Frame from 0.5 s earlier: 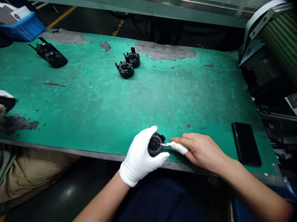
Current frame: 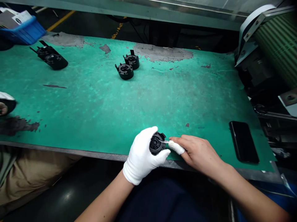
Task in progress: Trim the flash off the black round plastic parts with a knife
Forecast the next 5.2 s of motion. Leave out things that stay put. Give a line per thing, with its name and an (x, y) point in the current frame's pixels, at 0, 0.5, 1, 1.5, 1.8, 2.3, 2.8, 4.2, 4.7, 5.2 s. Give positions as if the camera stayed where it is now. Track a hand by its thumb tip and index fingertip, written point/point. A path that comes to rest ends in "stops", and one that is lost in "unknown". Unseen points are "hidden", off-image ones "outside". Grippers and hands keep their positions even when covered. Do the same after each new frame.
black round plastic part: (157, 144) (157, 144) (158, 144) (159, 144) (158, 143) (157, 141) (158, 141) (160, 141) (160, 142) (163, 142)
trimming knife with pale handle: (169, 142) (168, 142) (167, 140) (168, 139) (174, 141) (172, 146) (172, 144) (174, 147) (174, 154) (165, 167)
left hand: (167, 150)/(156, 129) (167, 150)/(156, 130) (165, 146)/(156, 131) (167, 146)/(159, 134) (167, 148)/(157, 129) (165, 146)/(160, 128) (167, 149)/(162, 129) (168, 151)/(166, 130) (171, 160)/(165, 128) (172, 153)/(164, 130)
right hand: (178, 145)/(170, 140) (174, 146)/(168, 141) (176, 146)/(169, 137) (177, 146)/(169, 137) (181, 148)/(173, 142) (183, 151)/(170, 145) (183, 149)/(169, 145) (181, 150)/(172, 149) (178, 167)/(171, 160) (161, 190)/(160, 189)

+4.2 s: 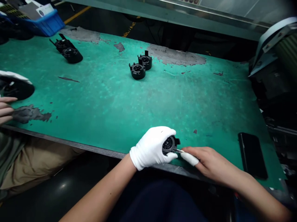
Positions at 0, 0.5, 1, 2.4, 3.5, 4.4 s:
black round plastic part: (169, 145) (169, 146) (172, 146) (160, 144) (163, 144) (163, 144)
trimming knife with pale handle: (182, 152) (182, 159) (173, 171) (191, 169) (183, 149) (185, 152)
left hand: (176, 156)/(176, 134) (179, 164)/(175, 132) (179, 158)/(173, 133) (167, 149)/(158, 125) (170, 155)/(168, 130) (169, 151)/(168, 130)
right hand: (189, 156)/(180, 154) (186, 173)/(178, 165) (168, 195)/(167, 193) (191, 171)/(182, 169) (184, 155)/(176, 149) (184, 160)/(177, 152)

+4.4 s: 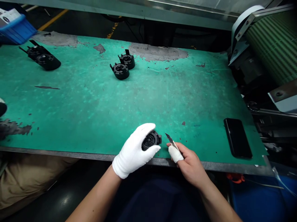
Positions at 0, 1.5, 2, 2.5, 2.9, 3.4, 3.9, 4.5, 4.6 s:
black round plastic part: (151, 141) hidden (149, 107) (150, 109) (159, 140) (171, 172) (180, 181) (179, 163) (178, 162)
trimming knife with pale handle: (174, 145) hidden hidden hidden (199, 133) (216, 163) (239, 197) (205, 157) (200, 156)

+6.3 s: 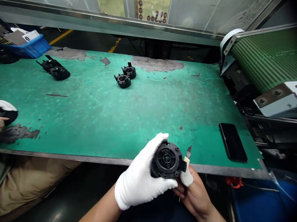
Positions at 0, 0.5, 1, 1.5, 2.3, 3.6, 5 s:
black round plastic part: (168, 160) (166, 160) (163, 159) (154, 145) (152, 145) (151, 145) (157, 156)
trimming knife with pale handle: (186, 163) (184, 162) (182, 162) (183, 159) (180, 160) (176, 163) (177, 163)
left hand: (174, 183)/(162, 137) (174, 184)/(160, 136) (171, 181)/(156, 134) (157, 157)/(151, 129) (155, 158)/(147, 131) (154, 157)/(148, 131) (161, 174)/(152, 132)
right hand: (178, 168)/(176, 172) (176, 168)/(175, 172) (173, 166)/(172, 171) (175, 159)/(171, 155) (183, 153)/(170, 153) (175, 158)/(165, 158) (179, 157)/(170, 163)

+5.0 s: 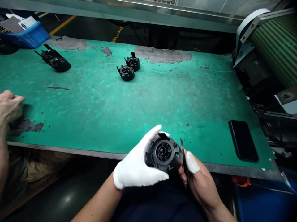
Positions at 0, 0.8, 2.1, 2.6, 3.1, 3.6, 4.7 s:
black round plastic part: (163, 153) (164, 151) (163, 151) (163, 151) (164, 151) (166, 144) (166, 144)
trimming knife with pale handle: (184, 161) (173, 169) (172, 167) (166, 164) (184, 162) (182, 160) (184, 155)
left hand: (168, 172)/(159, 128) (165, 157)/(161, 138) (169, 157)/(164, 144) (165, 156)/(154, 134) (171, 161)/(159, 134) (170, 150)/(159, 129) (170, 151)/(161, 130)
right hand: (187, 155)/(177, 160) (169, 169)/(165, 159) (172, 174)/(170, 156) (169, 168)/(164, 158) (186, 162)/(178, 153) (192, 170)/(180, 155) (193, 163)/(183, 151)

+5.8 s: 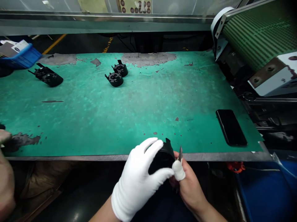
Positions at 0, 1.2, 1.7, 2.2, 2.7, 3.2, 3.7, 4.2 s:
trimming knife with pale handle: (180, 160) (170, 161) (176, 163) (185, 167) (182, 165) (171, 160) (168, 159) (175, 168)
left hand: (166, 168)/(161, 143) (155, 157)/(160, 148) (155, 157)/(160, 148) (163, 164)/(161, 149) (153, 161)/(158, 150) (151, 161)/(157, 150) (149, 161)/(156, 152) (153, 161)/(158, 152)
right hand: (173, 163)/(167, 153) (173, 163)/(169, 174) (175, 165)/(172, 172) (175, 167)/(171, 153) (179, 168)/(172, 163) (174, 161)/(171, 175) (171, 160)/(173, 174) (168, 172)/(166, 155)

